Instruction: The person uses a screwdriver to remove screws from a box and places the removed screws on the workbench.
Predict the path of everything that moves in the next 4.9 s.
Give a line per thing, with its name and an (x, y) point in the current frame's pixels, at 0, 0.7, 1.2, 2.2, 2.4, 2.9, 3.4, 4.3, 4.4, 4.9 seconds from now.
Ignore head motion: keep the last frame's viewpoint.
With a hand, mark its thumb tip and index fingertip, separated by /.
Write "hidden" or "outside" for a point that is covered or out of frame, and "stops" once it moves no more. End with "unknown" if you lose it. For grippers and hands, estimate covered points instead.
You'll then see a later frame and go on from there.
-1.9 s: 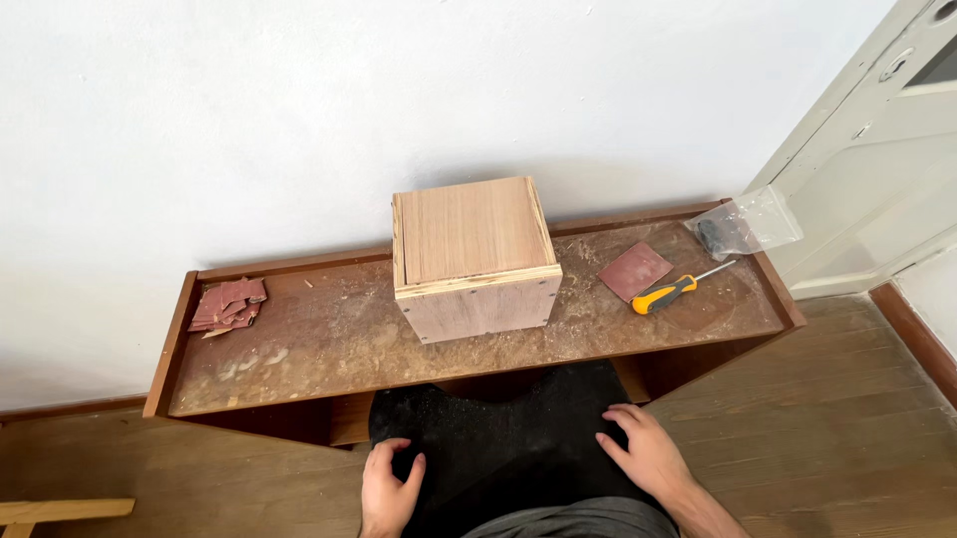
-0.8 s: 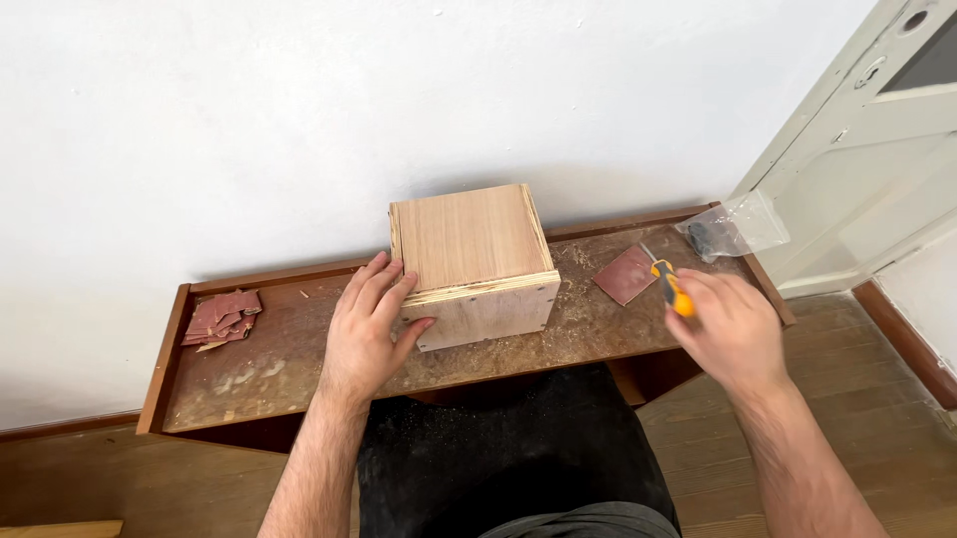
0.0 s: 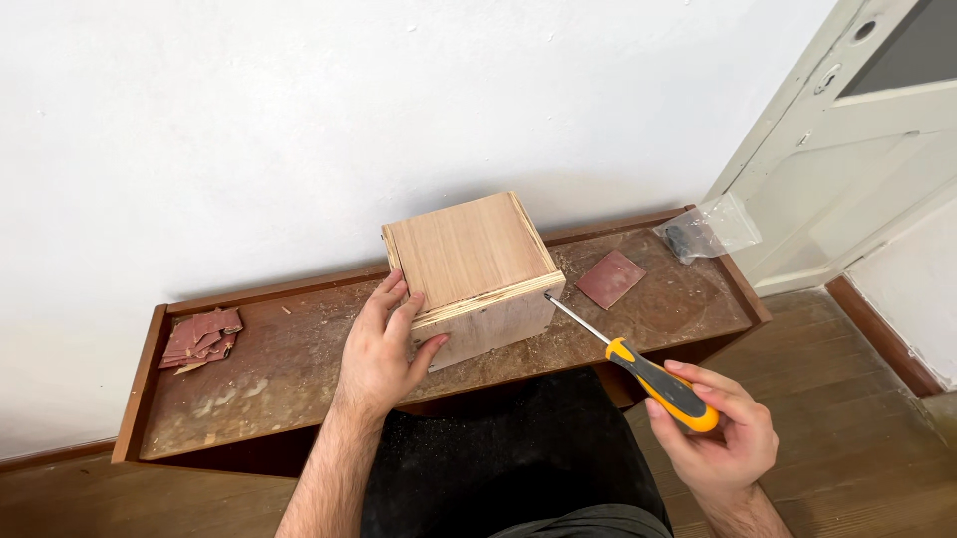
plywood box: (473, 278) (473, 277) (471, 277) (399, 311) (400, 313) (402, 312) (401, 313) stops
yellow and black screwdriver: (634, 363) (638, 363) (623, 367) (562, 341) (568, 328) (567, 336) (573, 321) (562, 314) (559, 321) (568, 304)
small black screw: (547, 296) (550, 290) (550, 290) (488, 284) (483, 286) (484, 288) (478, 288) (467, 280) stops
left hand: (444, 334)/(419, 298) (442, 334)/(418, 298) (399, 246)/(382, 226) (308, 311)/(307, 329) (317, 307)/(318, 314) (315, 311)/(316, 320) (314, 316)/(314, 325) (311, 327)/(309, 337) stops
right hand: (649, 401)/(700, 392) (651, 402)/(706, 391) (635, 403)/(668, 368) (584, 346)/(574, 368) (590, 338)/(587, 337) (608, 328)/(576, 344) (589, 346)/(595, 317) (615, 292)/(576, 320) (589, 307)/(571, 352) (576, 321)/(594, 301)

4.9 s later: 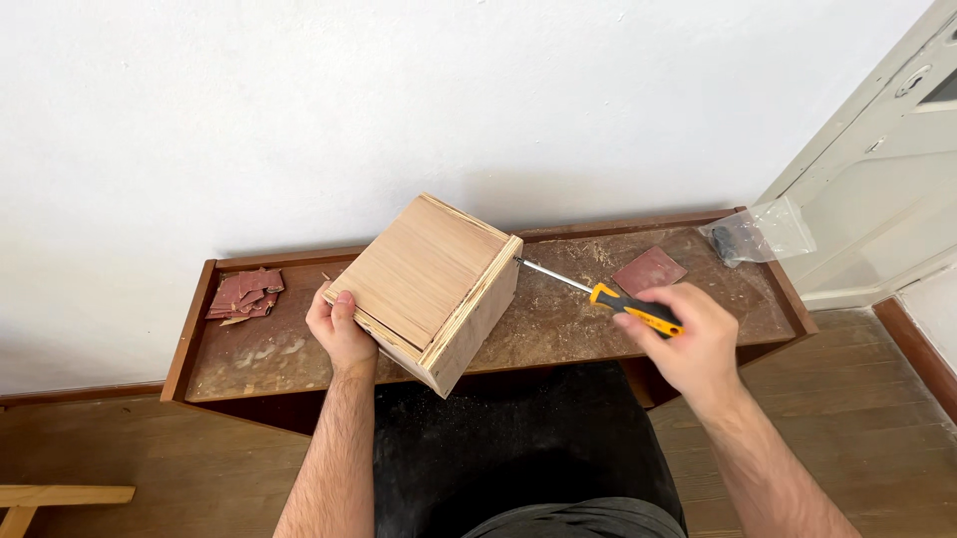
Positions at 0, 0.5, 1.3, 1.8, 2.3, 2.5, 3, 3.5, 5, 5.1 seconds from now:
left hand: (352, 294)/(349, 305) (351, 294)/(350, 301) (353, 284)/(334, 256) (449, 265)/(397, 230) stops
right hand: (615, 313)/(636, 295) (624, 319)/(623, 303) (653, 295)/(637, 313) (636, 320)/(641, 304) (674, 292)/(632, 323) (633, 330)/(634, 308) (666, 295)/(626, 317) (631, 331)/(632, 301) (646, 330)/(645, 303) (642, 327)/(650, 297)

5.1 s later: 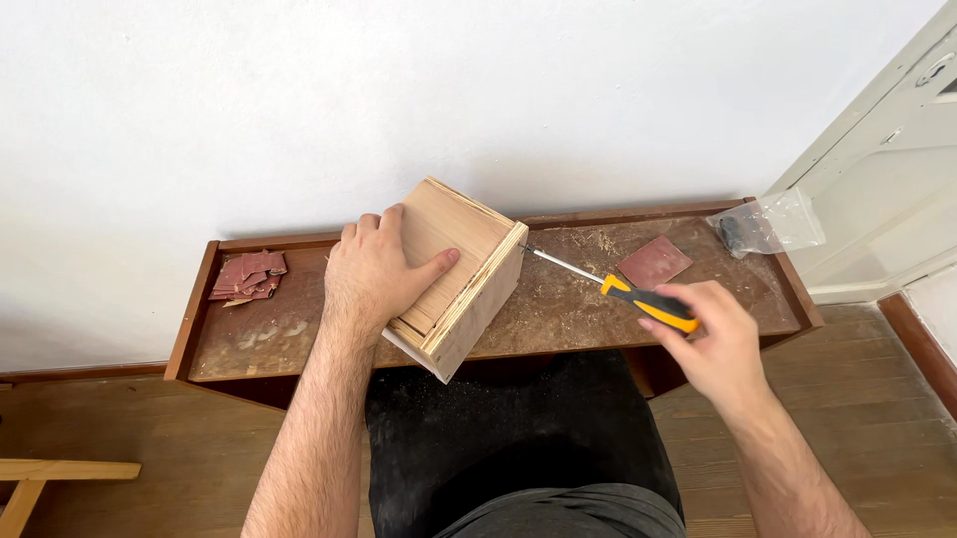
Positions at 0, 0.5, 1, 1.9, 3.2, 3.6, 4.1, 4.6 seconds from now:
right hand: (646, 317)/(655, 286) (649, 311)/(643, 296) (657, 293)/(632, 299) (676, 286)/(653, 330) (691, 285)/(651, 293) (651, 326)/(651, 296) (676, 292)/(650, 296) (659, 309)/(652, 296)

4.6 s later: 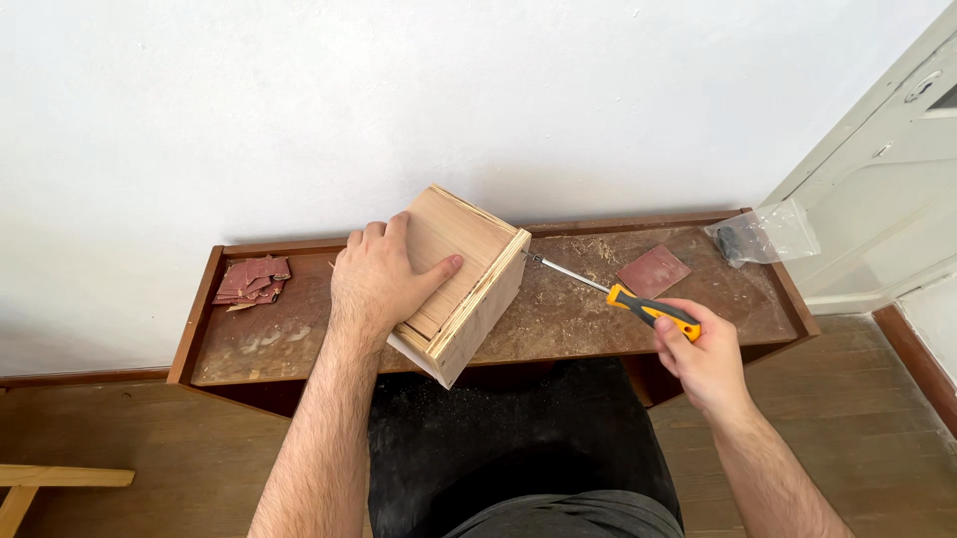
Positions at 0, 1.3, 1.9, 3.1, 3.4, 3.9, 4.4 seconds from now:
yellow and black screwdriver: (621, 296) (621, 303) (621, 306) (623, 296) (627, 295) (629, 304) (669, 319)
left hand: (459, 262)/(404, 220) (461, 261)/(405, 220) (461, 261)/(404, 220) (461, 260)/(405, 220) (488, 281)/(454, 254) (609, 315)/(539, 248) (611, 333)/(555, 251)
right hand: (661, 317)/(654, 303) (651, 335)/(668, 310) (658, 337)/(656, 316) (689, 305)/(663, 310) (660, 324)/(677, 299) (654, 329)/(671, 326) (695, 340)/(717, 349)

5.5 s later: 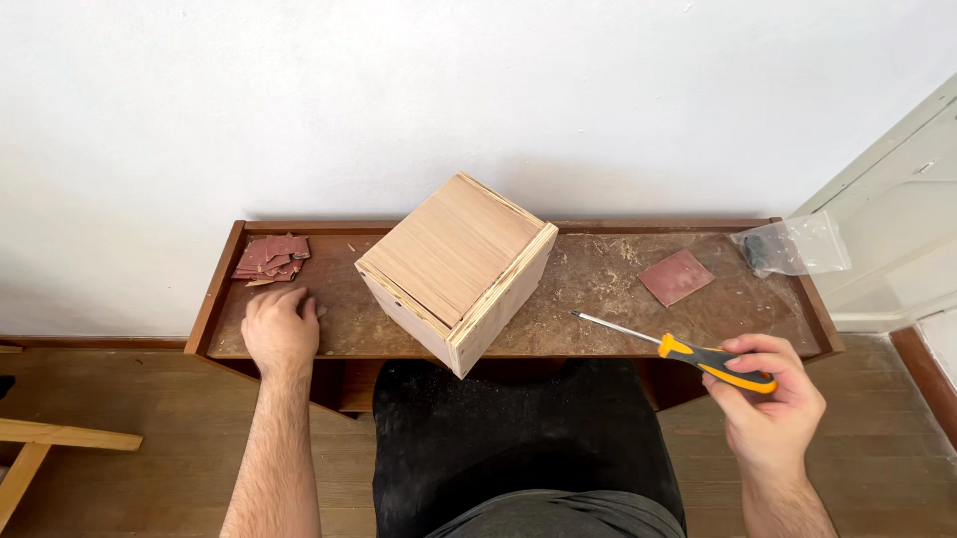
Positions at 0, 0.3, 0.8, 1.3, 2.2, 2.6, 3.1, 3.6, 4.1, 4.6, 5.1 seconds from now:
yellow and black screwdriver: (676, 348) (641, 338) (609, 348) (620, 342) (625, 336) stops
left hand: (309, 302)/(303, 292) (353, 266)/(341, 244) (451, 356)/(424, 261) (469, 356)/(429, 268) stops
right hand: (705, 372)/(730, 370) (666, 371)/(688, 353) (634, 386)/(662, 361) (648, 376)/(675, 354) (652, 371)/(677, 346) (658, 360)/(676, 336) (704, 341)/(656, 342) (665, 361)/(663, 344) (701, 343)/(652, 340) (662, 370)/(674, 332) (659, 370)/(662, 344)

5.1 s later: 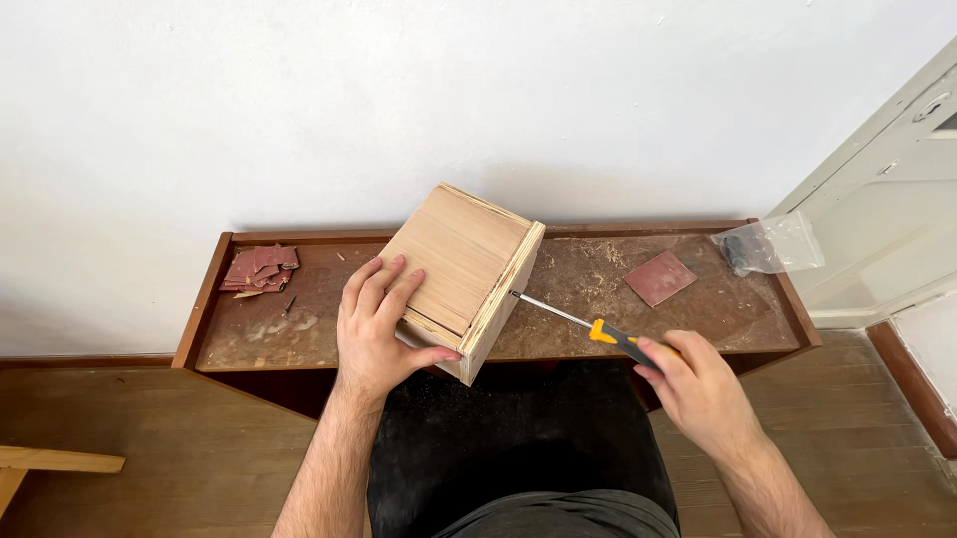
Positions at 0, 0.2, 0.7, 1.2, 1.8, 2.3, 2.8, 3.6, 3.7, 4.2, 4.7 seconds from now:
right hand: (644, 365)/(646, 340) (645, 364)/(654, 328) (650, 353)/(645, 331) (671, 326)/(640, 322) (694, 321)/(633, 332) (651, 339)/(648, 316) (652, 351)/(675, 312) (694, 330)/(643, 324) (679, 329)/(646, 331) (664, 339)/(648, 319) (653, 347)/(659, 308)

